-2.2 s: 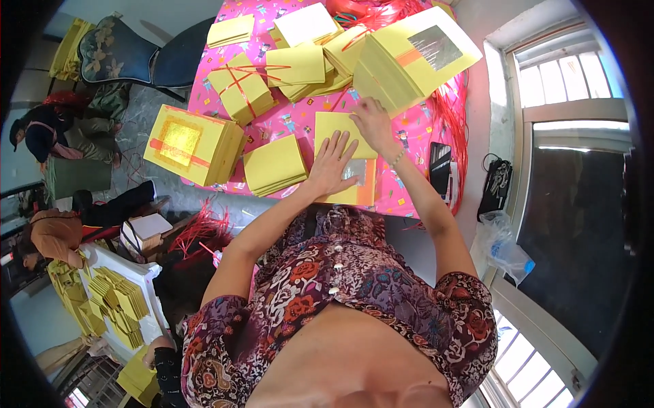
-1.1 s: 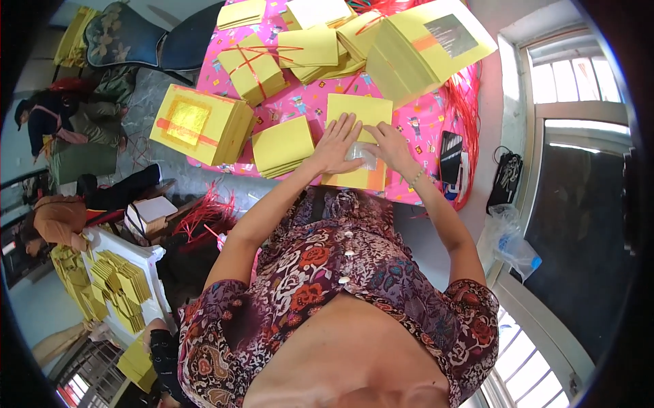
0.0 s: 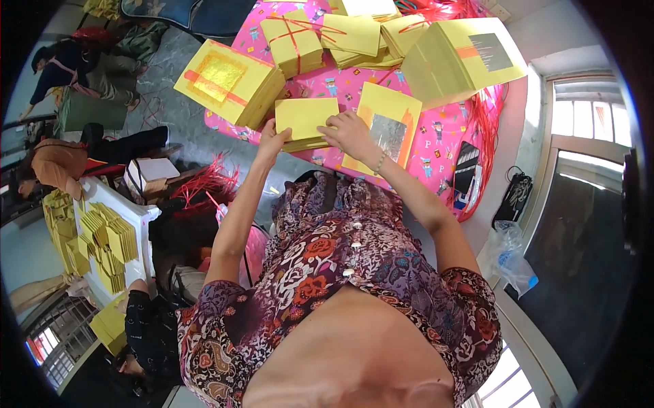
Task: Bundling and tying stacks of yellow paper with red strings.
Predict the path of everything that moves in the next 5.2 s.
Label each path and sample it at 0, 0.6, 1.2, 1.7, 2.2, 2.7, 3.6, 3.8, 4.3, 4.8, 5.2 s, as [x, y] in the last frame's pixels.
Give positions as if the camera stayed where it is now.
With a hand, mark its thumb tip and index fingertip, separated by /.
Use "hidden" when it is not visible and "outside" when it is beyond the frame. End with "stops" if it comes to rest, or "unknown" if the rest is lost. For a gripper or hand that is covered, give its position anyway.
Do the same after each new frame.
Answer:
yellow joss paper sheaf with silver foil: [307, 118] [315, 119] [317, 120] [324, 112] stops
yellow joss paper sheaf with silver foil: [384, 129] [384, 129] [384, 129] [405, 128] [407, 129] [403, 130] [406, 115] [409, 106] [405, 100] [407, 102] [411, 99]
left hand: [292, 127]/[287, 117] [305, 136]/[304, 124] [305, 137]/[308, 127] [338, 170]/[342, 155] [351, 162]/[349, 156] [350, 155]/[349, 153] [362, 164]/[372, 144] [376, 164]/[391, 140] [383, 155]/[393, 127] [384, 158]/[392, 129] [386, 163]/[390, 129]
right hand: [326, 139]/[322, 130] [330, 146]/[329, 140] [375, 181]/[380, 164] [374, 179]/[380, 162] [378, 170]/[385, 168] [379, 164]/[385, 166] [394, 130]/[398, 130] [400, 103]/[405, 104] [393, 95]/[396, 92] [393, 96]/[394, 93] [392, 138]/[397, 135]

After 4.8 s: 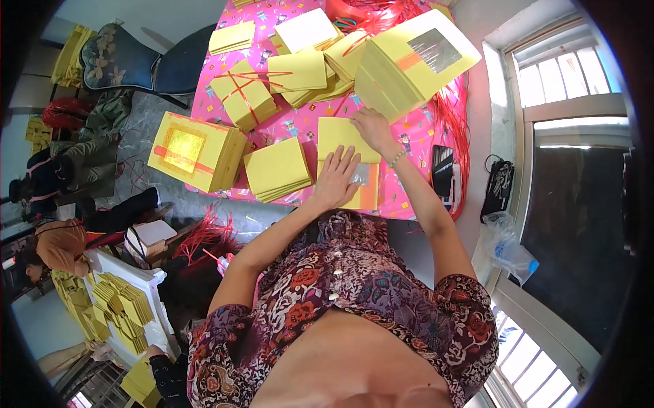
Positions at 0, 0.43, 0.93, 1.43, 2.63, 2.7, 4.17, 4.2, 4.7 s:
yellow joss paper sheaf with silver foil: [348, 140] [349, 140] [347, 142] [346, 140] [309, 132] [299, 134] [280, 167] stops
left hand: [357, 184]/[357, 155] [360, 189]/[355, 155] [346, 193]/[342, 157] [343, 180]/[340, 153] [287, 149]/[280, 133] [279, 151]/[271, 134] [281, 176]/[271, 161] [286, 178]/[278, 163] [297, 178]/[285, 166]
right hand: [351, 122]/[352, 118] [360, 163]/[364, 159] [360, 165]/[363, 161] [356, 167]/[357, 149] [347, 147]/[347, 136] [338, 149]/[339, 137] [312, 168]/[313, 164] [311, 169]/[312, 164] [352, 203]/[354, 187]

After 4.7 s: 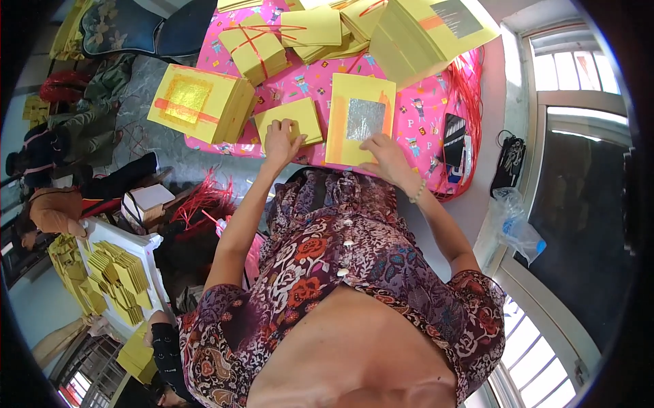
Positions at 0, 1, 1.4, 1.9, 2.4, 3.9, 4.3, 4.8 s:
yellow joss paper sheaf with silver foil: [362, 119] [368, 119] [369, 116] [370, 115] [371, 119] [370, 117] [367, 116] [369, 99]
left hand: [303, 137]/[291, 124] [309, 135]/[308, 126] [333, 162]/[335, 143] [332, 149]/[334, 142] [332, 156]/[334, 146] [333, 158]/[335, 144] [333, 150]/[336, 141] [353, 154]/[363, 127]
right hand: [361, 165]/[365, 148] [363, 159]/[367, 156] [365, 150]/[369, 150] [366, 147]/[371, 150] [363, 162]/[369, 148] [363, 160]/[368, 149] [362, 161]/[365, 145] [373, 107]/[372, 97]

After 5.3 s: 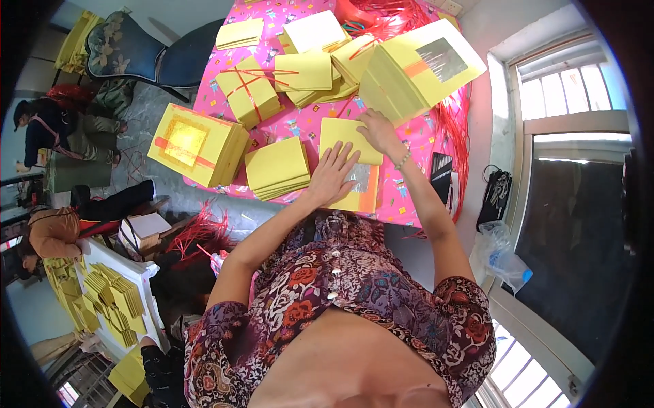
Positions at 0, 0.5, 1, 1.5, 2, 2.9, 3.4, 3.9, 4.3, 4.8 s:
yellow joss paper sheaf with silver foil: [350, 141] [351, 141] [347, 142] [352, 143] [351, 141] [353, 132] [291, 145] [279, 164] stops
right hand: [358, 129]/[358, 120] [359, 130]/[359, 122] [362, 137]/[364, 128] [362, 169]/[366, 165] [360, 167]/[364, 158] [362, 156]/[363, 143] [315, 153]/[321, 130] [299, 168]/[299, 152] [304, 170]/[302, 158] [352, 205]/[352, 192]

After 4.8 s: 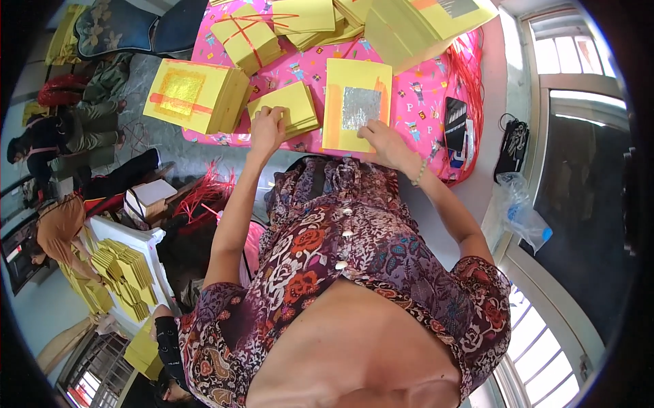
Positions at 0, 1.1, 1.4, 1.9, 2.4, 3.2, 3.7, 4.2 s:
yellow joss paper sheaf with silver foil: [358, 105] [362, 105] [363, 104] [362, 103] [361, 103] [360, 84] [356, 75] [357, 78]
left hand: [280, 121]/[282, 110] [329, 154]/[329, 133] [332, 148]/[329, 138] [333, 139]/[329, 138] [332, 139]/[328, 138] [354, 142]/[365, 115] [364, 127]/[368, 92] unknown
right hand: [362, 151]/[362, 136] [362, 148]/[366, 142] [363, 150]/[365, 139] [365, 144]/[367, 140] [363, 144]/[365, 141] [368, 83]/[369, 81] [364, 67]/[363, 63] [363, 68]/[360, 62]

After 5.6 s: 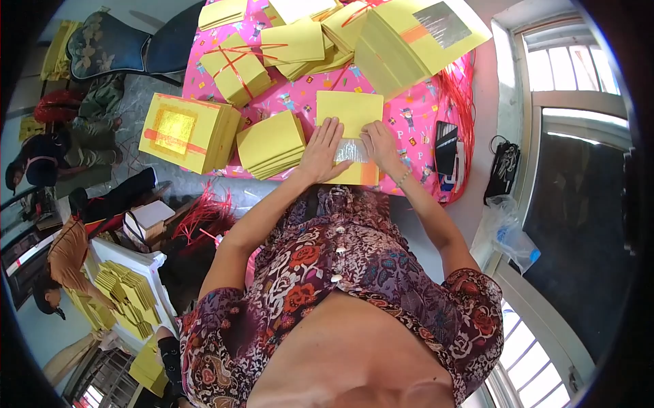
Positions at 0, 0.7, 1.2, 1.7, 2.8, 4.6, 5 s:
yellow joss paper sheaf with silver foil: [349, 114] [350, 107] [332, 99] [270, 132] [275, 139] [267, 135] [267, 135]
right hand: [362, 136]/[365, 132] [362, 134]/[361, 120] [351, 118]/[350, 103] [289, 131]/[290, 111] [301, 141]/[300, 129] [350, 178]/[356, 168] [352, 178]/[358, 165]

